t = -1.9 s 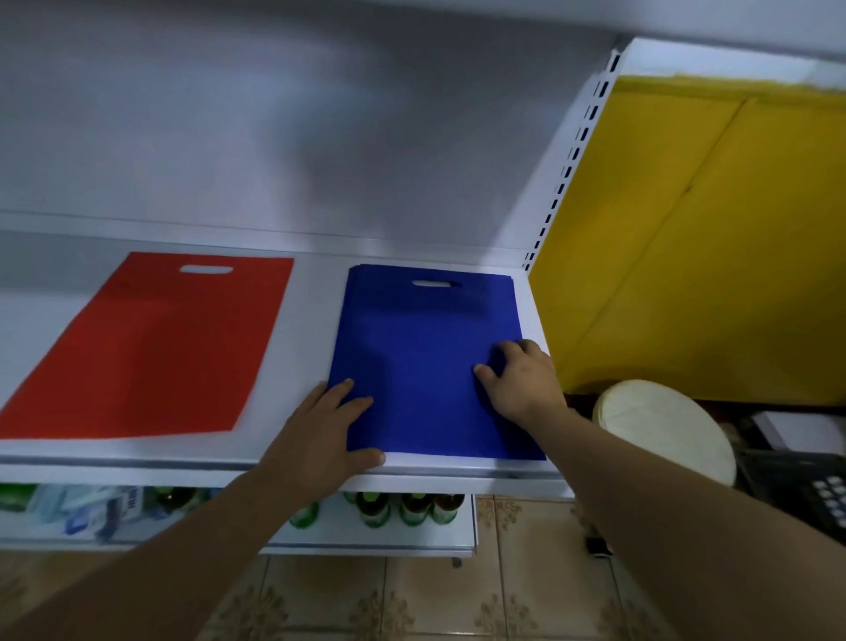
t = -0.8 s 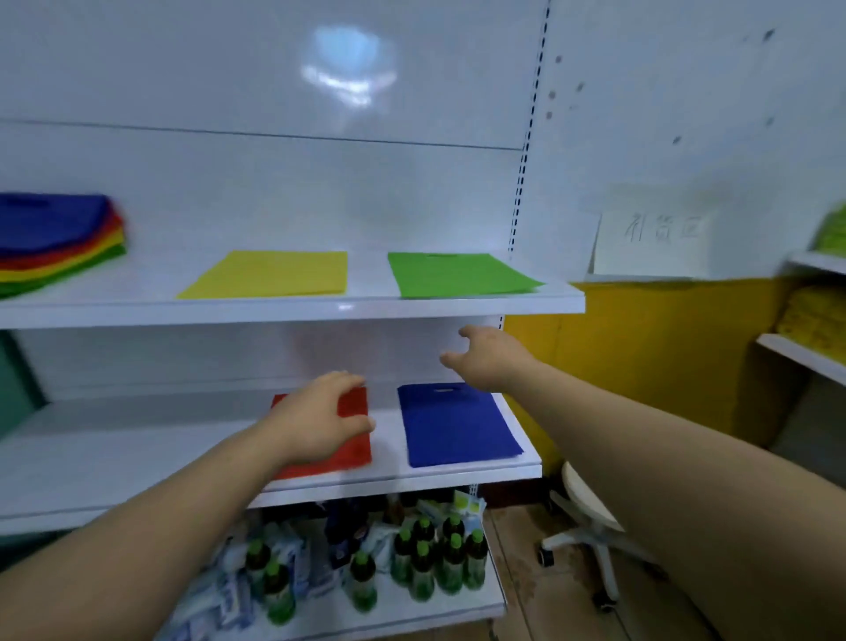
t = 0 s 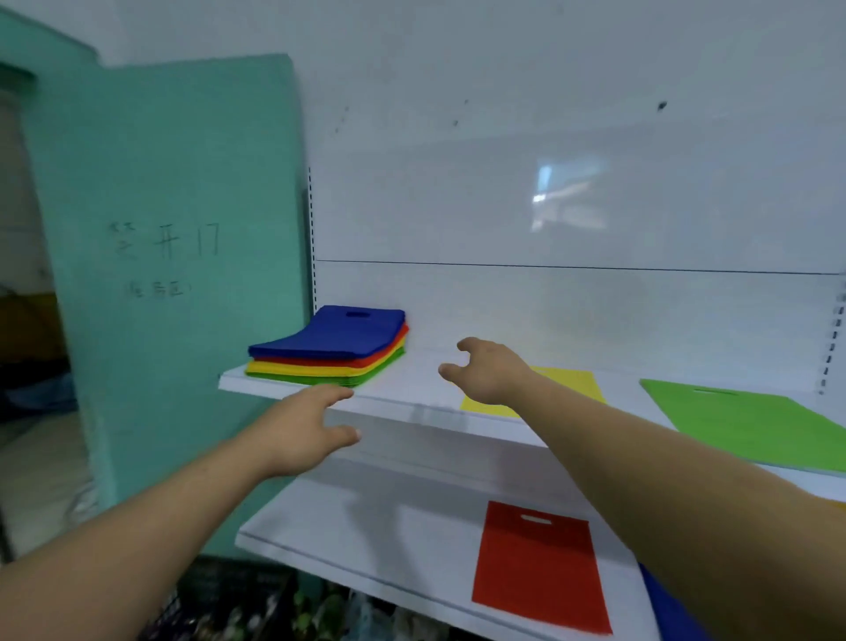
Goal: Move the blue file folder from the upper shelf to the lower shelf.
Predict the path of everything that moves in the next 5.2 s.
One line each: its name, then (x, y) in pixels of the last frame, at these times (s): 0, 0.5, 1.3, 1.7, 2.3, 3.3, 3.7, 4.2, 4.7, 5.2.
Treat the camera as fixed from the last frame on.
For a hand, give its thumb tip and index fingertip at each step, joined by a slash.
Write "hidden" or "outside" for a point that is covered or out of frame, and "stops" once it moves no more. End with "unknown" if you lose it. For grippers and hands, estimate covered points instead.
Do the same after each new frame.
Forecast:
blue bag-like folder with handle slot: (338, 332) (338, 332) (346, 341) (351, 340) (370, 306) (446, 409) (472, 464) (652, 570) outside outside
left hand: (363, 428)/(354, 382) (331, 364)/(323, 335) (302, 344)/(301, 332) (307, 346)/(308, 339) (311, 310)/(313, 290) (366, 406)/(376, 375) (382, 449)/(396, 411) (527, 540)/(534, 488) outside/(628, 596) (659, 625)/(640, 584)
right hand: (442, 363)/(461, 342) (382, 329)/(397, 317) (365, 333)/(391, 332) (385, 328)/(390, 314) (408, 283)/(409, 268) (509, 391)/(529, 364) (557, 448)/(583, 419) (812, 561)/(840, 520) outside (840, 626)/(845, 603)

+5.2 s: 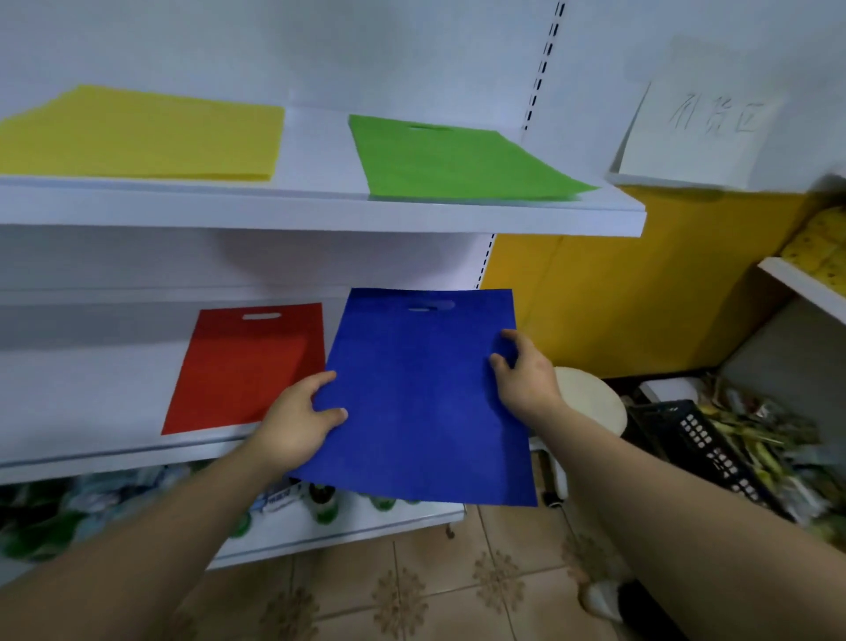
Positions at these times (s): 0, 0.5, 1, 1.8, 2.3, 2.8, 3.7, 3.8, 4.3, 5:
blue bag-like folder with handle slot: (420, 394) (423, 371) (423, 365) (422, 355) stops
left hand: (344, 405)/(335, 367) (386, 381)/(370, 352) (431, 414)/(402, 374) (428, 401)/(394, 373) (413, 405)/(385, 364) outside outside outside outside outside
right hand: (496, 349)/(504, 327) (479, 335)/(484, 320) (466, 352)/(477, 326) (463, 355)/(468, 341) (458, 343)/(469, 318) (222, 269)/(279, 199) outside outside outside outside

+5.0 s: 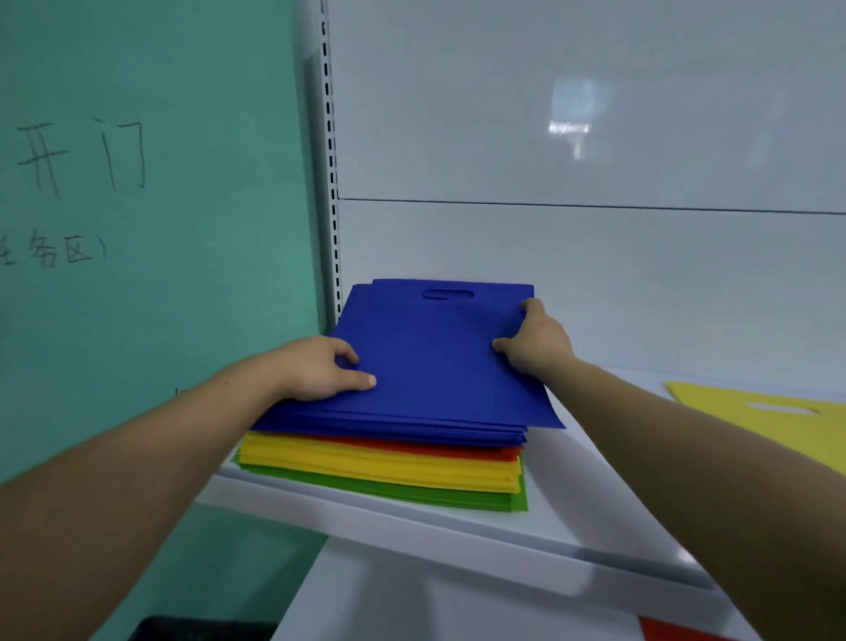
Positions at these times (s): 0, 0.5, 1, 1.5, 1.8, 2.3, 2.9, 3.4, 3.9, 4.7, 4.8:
blue bag-like folder with handle slot: (431, 352) (455, 312) (637, 399) outside hidden outside outside outside outside outside outside
left hand: (377, 376)/(357, 360) (361, 318)/(359, 282) (475, 383)/(480, 301) outside unknown
right hand: (500, 337)/(522, 306) (581, 236)/(588, 189) outside unknown

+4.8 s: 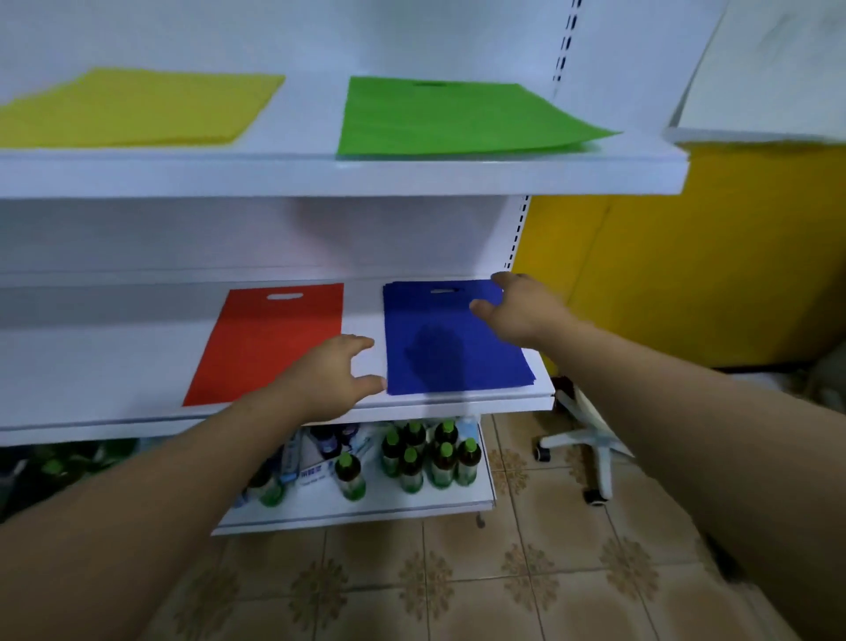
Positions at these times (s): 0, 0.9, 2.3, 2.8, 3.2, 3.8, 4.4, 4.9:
blue bag-like folder with handle slot: outside outside outside outside outside (202, 434) (499, 424) (470, 355)
left hand: (386, 376)/(372, 332) outside outside outside outside (70, 354)/(128, 262) (398, 383)/(426, 333) (394, 354)/(397, 318)
right hand: (471, 296)/(495, 270) outside outside outside outside (365, 491)/(518, 397) (629, 428)/(701, 403) (537, 317)/(556, 298)

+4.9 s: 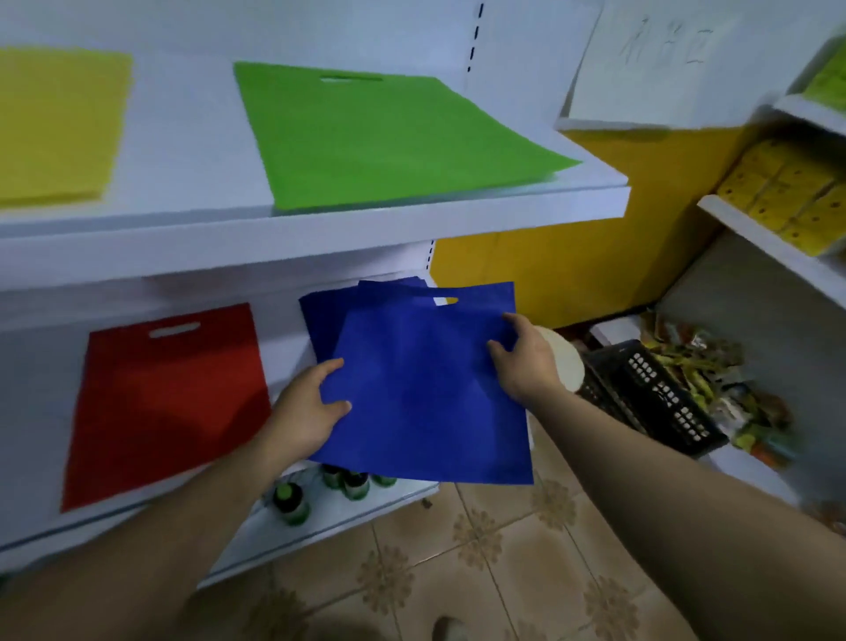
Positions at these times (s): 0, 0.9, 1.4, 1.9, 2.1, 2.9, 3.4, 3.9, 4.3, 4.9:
blue bag-like folder with handle slot: (430, 383) (397, 350) (393, 347) (398, 354) stops
left hand: (349, 399)/(340, 355) (394, 421)/(352, 379) (384, 408)/(345, 375) (376, 418)/(343, 363) (369, 469)/(320, 377) unknown
right hand: (492, 336)/(503, 312) (424, 338)/(434, 310) (421, 339)/(428, 312) (442, 328)/(449, 289) (456, 327)/(465, 259) unknown

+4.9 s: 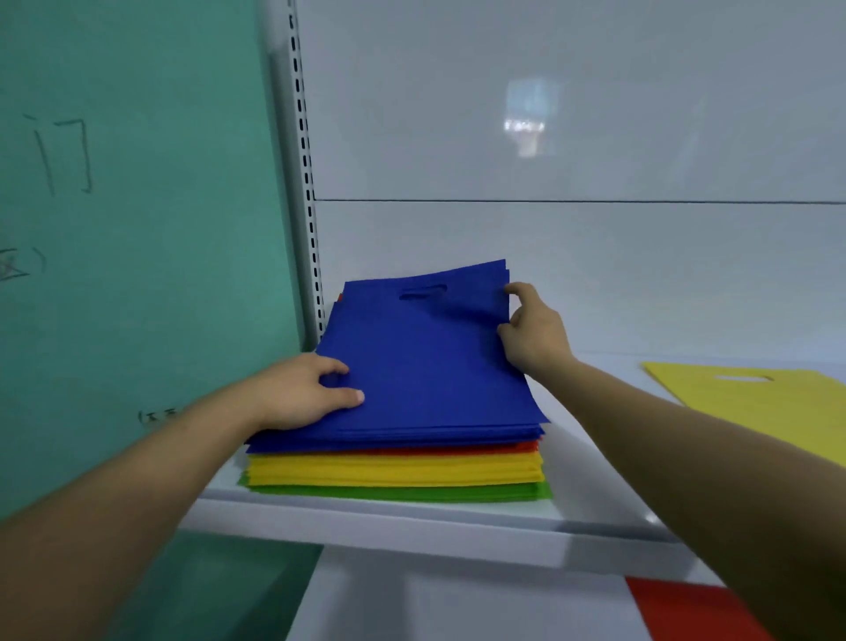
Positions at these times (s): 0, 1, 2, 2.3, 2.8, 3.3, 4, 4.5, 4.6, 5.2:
blue bag-like folder with handle slot: (420, 355) (432, 313) outside hidden hidden outside outside outside outside outside
left hand: (363, 393)/(349, 368) (353, 365)/(337, 318) outside unknown
right hand: (513, 324)/(505, 288) (535, 248)/(535, 197) unknown

